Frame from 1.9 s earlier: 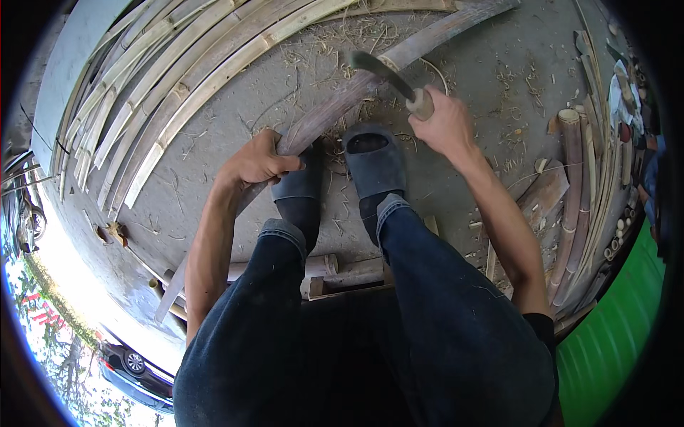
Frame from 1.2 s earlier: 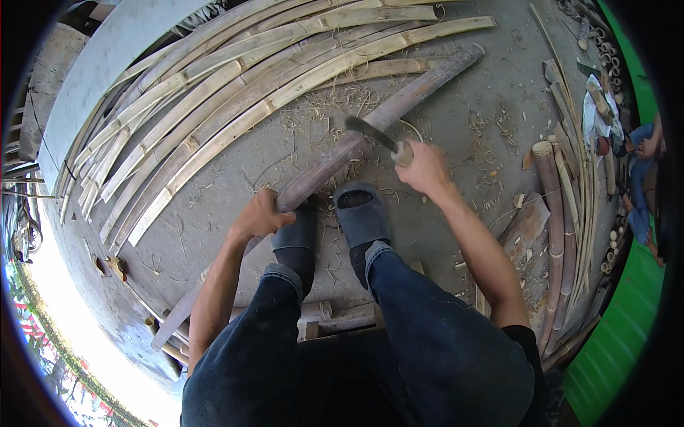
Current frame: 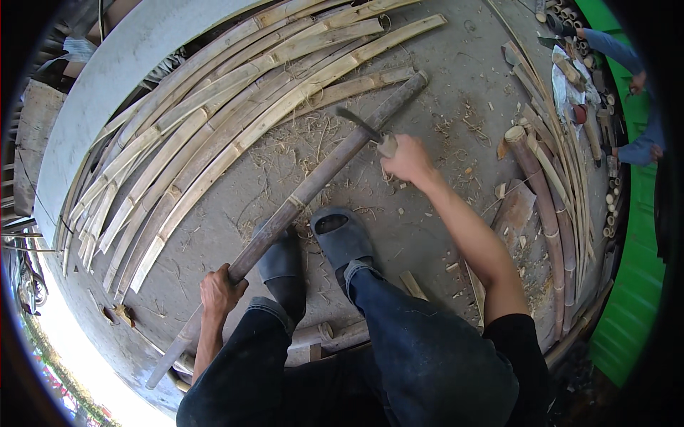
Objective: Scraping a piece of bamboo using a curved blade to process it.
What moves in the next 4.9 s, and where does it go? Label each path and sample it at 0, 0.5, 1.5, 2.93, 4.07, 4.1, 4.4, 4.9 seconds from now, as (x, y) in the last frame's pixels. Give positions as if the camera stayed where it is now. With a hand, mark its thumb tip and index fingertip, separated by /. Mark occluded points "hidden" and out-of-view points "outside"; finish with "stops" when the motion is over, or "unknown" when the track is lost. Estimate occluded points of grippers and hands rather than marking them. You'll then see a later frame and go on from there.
curved blade with wooden handle: (370, 131) (383, 130) (367, 152) (371, 150) (428, 97) (433, 100) (333, 209) (399, 176)
long split bamboo strip: (294, 205) (295, 204) (290, 205) (295, 208) (291, 198) (295, 198) (294, 219) (304, 223)
left hand: (242, 283)/(229, 276) (240, 286)/(231, 281) (239, 287)/(229, 281) (241, 285)/(229, 280) (209, 285)/(204, 278) (205, 286)/(202, 277) (215, 273)/(222, 248) (233, 285)/(229, 256)
right hand: (386, 159)/(392, 150) (392, 158)/(398, 147) (385, 176)/(390, 164) (386, 166)/(392, 154) (439, 126)/(448, 118) (437, 128)/(446, 119) (359, 230)/(362, 205) (406, 205)/(417, 188)

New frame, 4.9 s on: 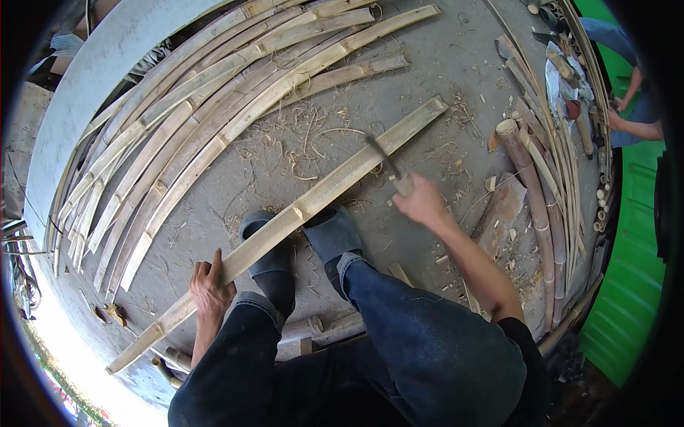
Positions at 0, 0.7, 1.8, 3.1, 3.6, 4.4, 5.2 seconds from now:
curved blade with wooden handle: (390, 167) (355, 182) (390, 154) (429, 121) (387, 163) (435, 120) (341, 195)
long split bamboo strip: (294, 216) (301, 200) (286, 216) (285, 217) (272, 225) (276, 225) (269, 232)
left hand: (224, 281)/(218, 251) (232, 271)/(228, 238) (211, 292)/(209, 265) (208, 292)/(207, 265) (197, 299)/(196, 274) (197, 297)/(192, 271) (249, 261)/(230, 252)
right hand: (397, 197)/(408, 179) (379, 189)/(386, 177) (402, 174)/(410, 165) (426, 152)/(433, 144) (409, 171)/(417, 155) (436, 148)/(443, 146) (358, 211)/(361, 194)

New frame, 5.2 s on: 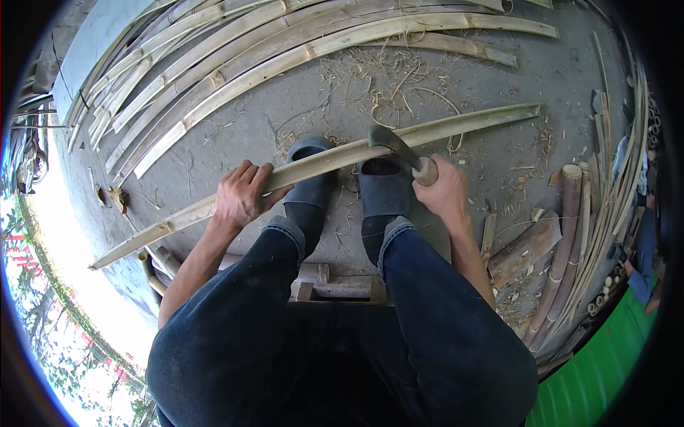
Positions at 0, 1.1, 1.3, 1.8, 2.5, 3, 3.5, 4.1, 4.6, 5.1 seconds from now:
curved blade with wooden handle: (407, 156) (478, 116) (414, 139) (468, 123) (503, 126) (503, 123) (458, 147) (520, 123) (492, 118) (428, 144)
long split bamboo strip: (321, 162) (347, 142) (343, 149) (342, 165) (339, 164) (336, 163) (357, 154) (342, 142) (352, 147) (354, 159)
left hand: (287, 186)/(270, 169) (293, 185)/(278, 166) (284, 192)/(268, 175) (260, 210)/(246, 198) (252, 203)/(242, 192) (250, 200)/(240, 189) (275, 195)/(264, 173) (256, 193)/(244, 173) (263, 185)/(253, 164) (273, 200)/(262, 177)
right hand: (417, 179)/(426, 164) (473, 144)/(481, 140) (433, 158)/(443, 147) (464, 152)/(475, 141) (495, 156)/(508, 145) (497, 150)/(502, 150) (475, 176)/(474, 154) (517, 151)/(518, 139) (493, 131)/(499, 139) (428, 172)/(450, 158)

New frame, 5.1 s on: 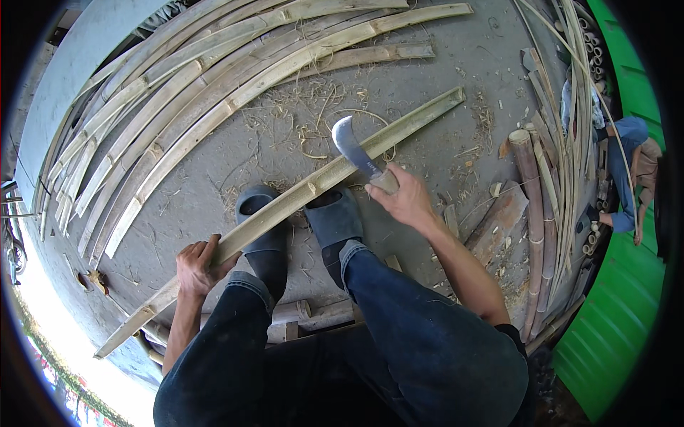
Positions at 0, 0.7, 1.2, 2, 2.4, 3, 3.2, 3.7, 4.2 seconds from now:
curved blade with wooden handle: (363, 162) (414, 145) (355, 178) (448, 117) (354, 178) (427, 141) (345, 165) (364, 171) (417, 135)
long split bamboo strip: (297, 196) (303, 191) (304, 191) (305, 179) (297, 162) (294, 172) (300, 176) (296, 181) (298, 183)
left hand: (235, 255)/(219, 236) (248, 252)/(235, 227) (254, 246)/(236, 222) (236, 244)/(230, 229) (231, 233)/(229, 232) (246, 219)/(233, 202) (261, 216)/(249, 195) (273, 218)/(256, 195) (281, 220)/(264, 199)
right hand: (370, 188)/(389, 168) (405, 166)/(415, 169) (359, 202)/(377, 191) (438, 133)/(449, 139) (366, 200)/(383, 186) (418, 168)/(438, 159) (349, 197)/(364, 176) (372, 196)/(382, 181) (389, 168)/(397, 163)

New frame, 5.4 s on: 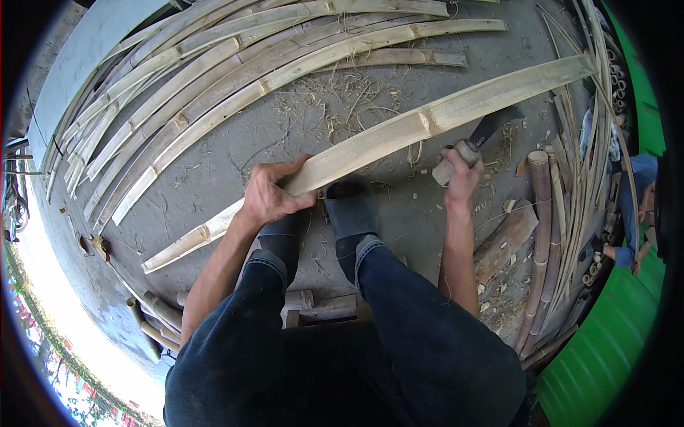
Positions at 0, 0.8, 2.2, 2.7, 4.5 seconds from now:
curved blade with wooden handle: (478, 139) (423, 134) (406, 137) (471, 119) (371, 176)
long split bamboo strip: (347, 156) (324, 160) (310, 185) (304, 192) (332, 169)
left hand: (310, 197)/(306, 162) (301, 196)/(287, 166) (313, 190)/(322, 163) (209, 264)/(194, 242) (228, 229)/(219, 220)
right hand: (448, 149)/(455, 143) (409, 160)/(417, 153) (387, 144)/(377, 137) (459, 108)/(455, 111) (395, 189)/(407, 172)

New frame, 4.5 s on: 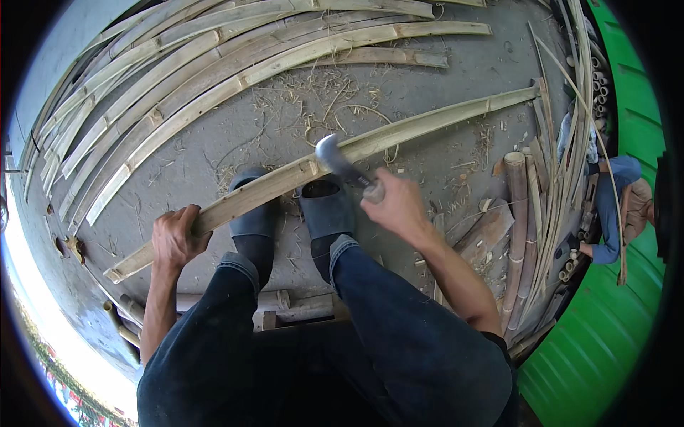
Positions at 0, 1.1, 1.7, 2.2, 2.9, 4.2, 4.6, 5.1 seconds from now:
curved blade with wooden handle: (351, 174) (417, 135) (441, 128) (476, 125) (369, 148) (325, 183) (409, 139) (430, 145)
long split bamboo strip: (312, 167) (298, 159) (298, 159) (311, 167) (303, 172) (300, 174) (302, 171) (314, 169)
left hand: (204, 227)/(195, 217) (190, 212)/(185, 210) (193, 208)/(188, 208) (211, 218)/(207, 205) (222, 221)/(216, 205) (237, 216)/(198, 154) (237, 218)/(210, 158) (238, 222)/(237, 186)
right hand: (375, 188)/(387, 171) (408, 167)/(420, 158) (419, 157)/(433, 151) (445, 137)/(452, 139) (368, 180)/(379, 172) (343, 210)/(354, 199) (384, 178)/(394, 173) (403, 174)/(415, 170)

